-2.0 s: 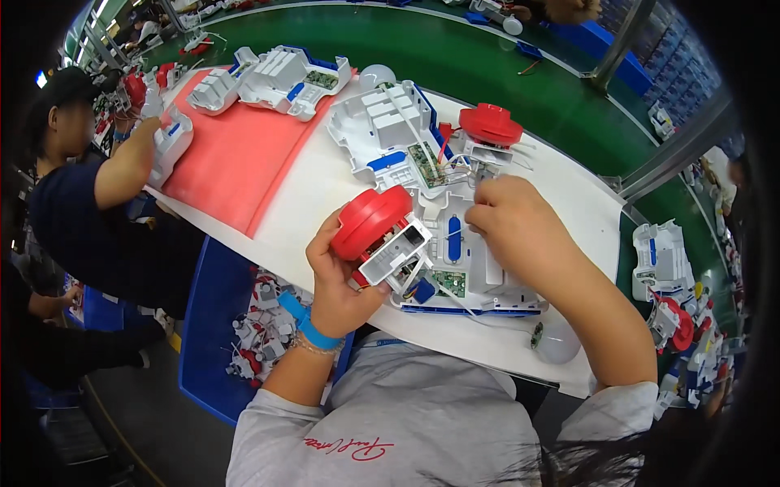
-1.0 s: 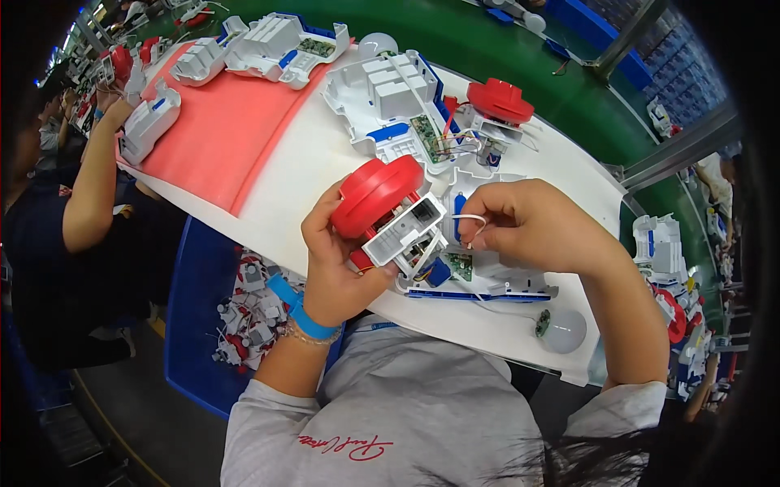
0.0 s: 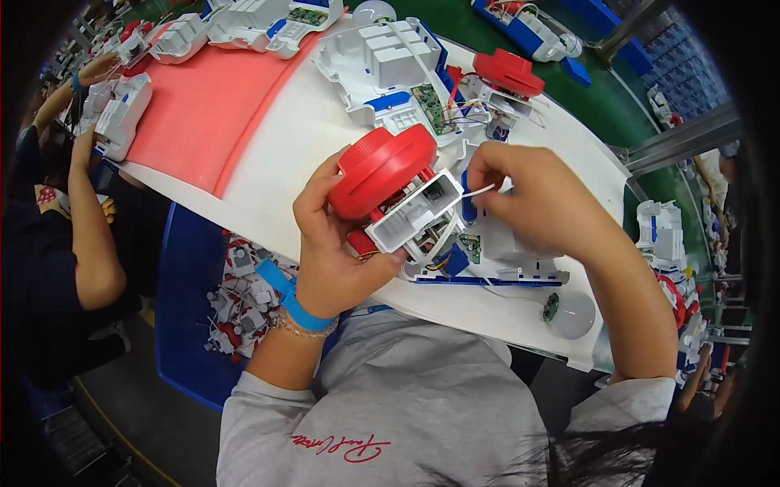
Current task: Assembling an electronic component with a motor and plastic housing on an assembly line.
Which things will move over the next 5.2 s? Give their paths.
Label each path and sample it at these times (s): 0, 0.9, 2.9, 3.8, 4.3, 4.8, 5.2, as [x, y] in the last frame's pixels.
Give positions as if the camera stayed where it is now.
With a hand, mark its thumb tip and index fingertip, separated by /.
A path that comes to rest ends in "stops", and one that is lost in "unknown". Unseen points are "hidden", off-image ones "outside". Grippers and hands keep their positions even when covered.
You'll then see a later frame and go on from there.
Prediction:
red-capped motor assembly: [396, 189] [398, 191] [338, 156] [411, 157] [400, 176] [436, 195] [441, 199]
yellow LED board with white wire: hidden hidden outside outside [637, 406] [618, 176] [559, 174]
left hand: [403, 253]/[342, 166] [405, 253]/[343, 168] [348, 201]/[313, 143] [408, 232]/[354, 129] [401, 240]/[350, 154] [444, 273]/[392, 177] [451, 276]/[398, 182]
right hand: [486, 197]/[483, 187] [465, 219]/[458, 202] outside outside [674, 377]/[667, 365] [575, 256]/[575, 248] [516, 240]/[511, 236]

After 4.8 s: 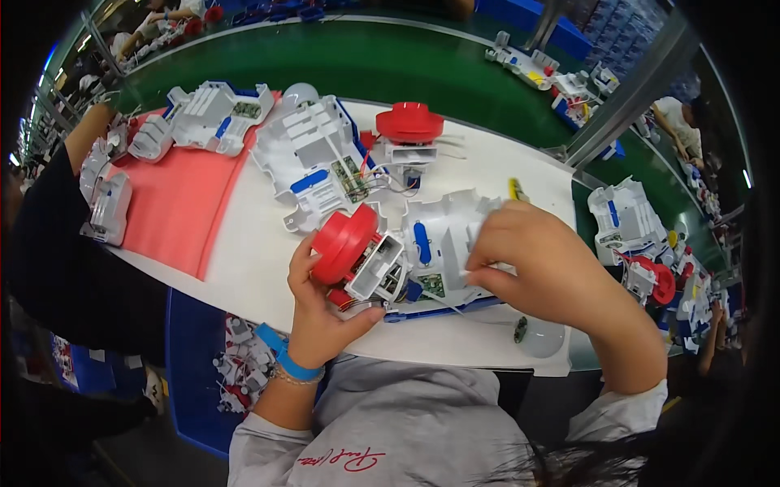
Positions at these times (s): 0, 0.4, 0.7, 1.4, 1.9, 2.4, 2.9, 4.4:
red-capped motor assembly: [358, 253] [357, 254] [357, 255] [356, 252] [358, 255] [361, 259] [378, 255] [499, 202]
white and blue housing with bulb: [448, 253] [448, 253] [448, 253] [448, 253] [448, 253] [448, 253] [448, 253] [547, 246]
yellow LED board with white wire: [516, 190] [477, 202] [463, 211] [458, 212] [458, 210] [470, 216] [475, 218] hidden
white and blue housing with bulb: [311, 156] [311, 156] [311, 156] [311, 156] [311, 156] [311, 156] [311, 156] [319, 140]
left hand: [383, 314]/[317, 247] [387, 317]/[321, 250] [391, 317]/[324, 251] [392, 321]/[323, 253] [390, 324]/[318, 252] [388, 326]/[316, 255] [381, 309]/[345, 248] [371, 183]/[378, 133]
right hand: [485, 278]/[484, 271] [448, 273]/[444, 270] [452, 276]/[446, 272] [459, 274]/[456, 274] [455, 278]/[457, 277] [447, 282]/[446, 280] [493, 252]/[497, 228] [586, 216]/[561, 198]

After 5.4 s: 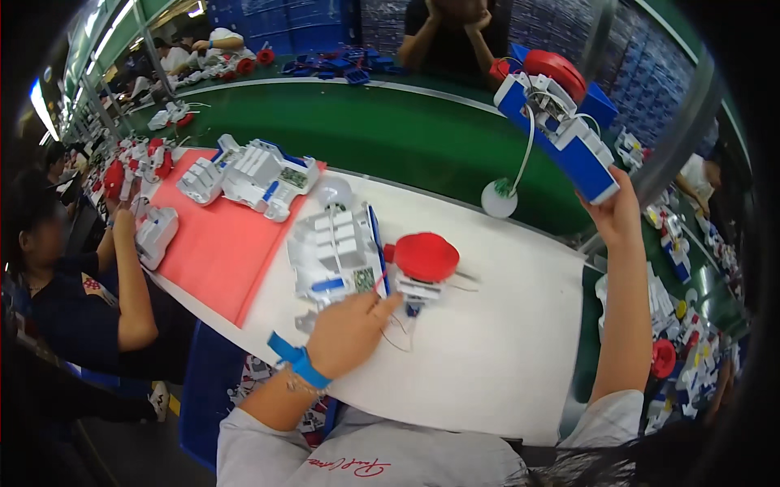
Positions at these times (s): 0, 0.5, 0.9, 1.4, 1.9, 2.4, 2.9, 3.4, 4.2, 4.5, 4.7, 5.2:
red-capped motor assembly: [550, 88] [468, 87] [489, 113] [470, 106] [470, 106] [470, 106] [470, 106] [470, 106] [470, 106] [470, 106] [470, 106] hidden
white and blue housing with bulb: [570, 146] [457, 112] [481, 130] [525, 132] stops
red-capped motor assembly: [424, 267] [427, 273] [427, 273] [427, 273] [446, 257] [458, 263] [452, 271] [472, 333] [487, 339] [470, 343] [472, 351] [466, 339]
white and blue housing with bulb: [338, 253] [330, 280] [330, 280] [336, 293] [398, 348] [523, 335] [537, 320] [527, 320] [527, 337] [521, 331] stops
left hand: [384, 323]/[398, 297] [384, 372]/[384, 325] [295, 346]/[274, 312] [334, 356]/[327, 329] [387, 481]/[418, 438] [398, 294]/[419, 239] [442, 306]/[449, 266] [459, 357]/[482, 328] [470, 385]/[483, 306] [450, 388]/[447, 318] [441, 388]/[456, 341] [445, 369]/[439, 337]
right hand: [611, 166]/[595, 166] [504, 134]/[498, 135] [523, 149]/[519, 151] [511, 155]/[512, 159] [438, 414]/[432, 387] [566, 310]/[566, 301] [531, 391]/[522, 383] [518, 343]/[514, 327] [485, 364]/[496, 315] [481, 362]/[493, 321] [481, 359]/[492, 319] [494, 357]/[494, 322]

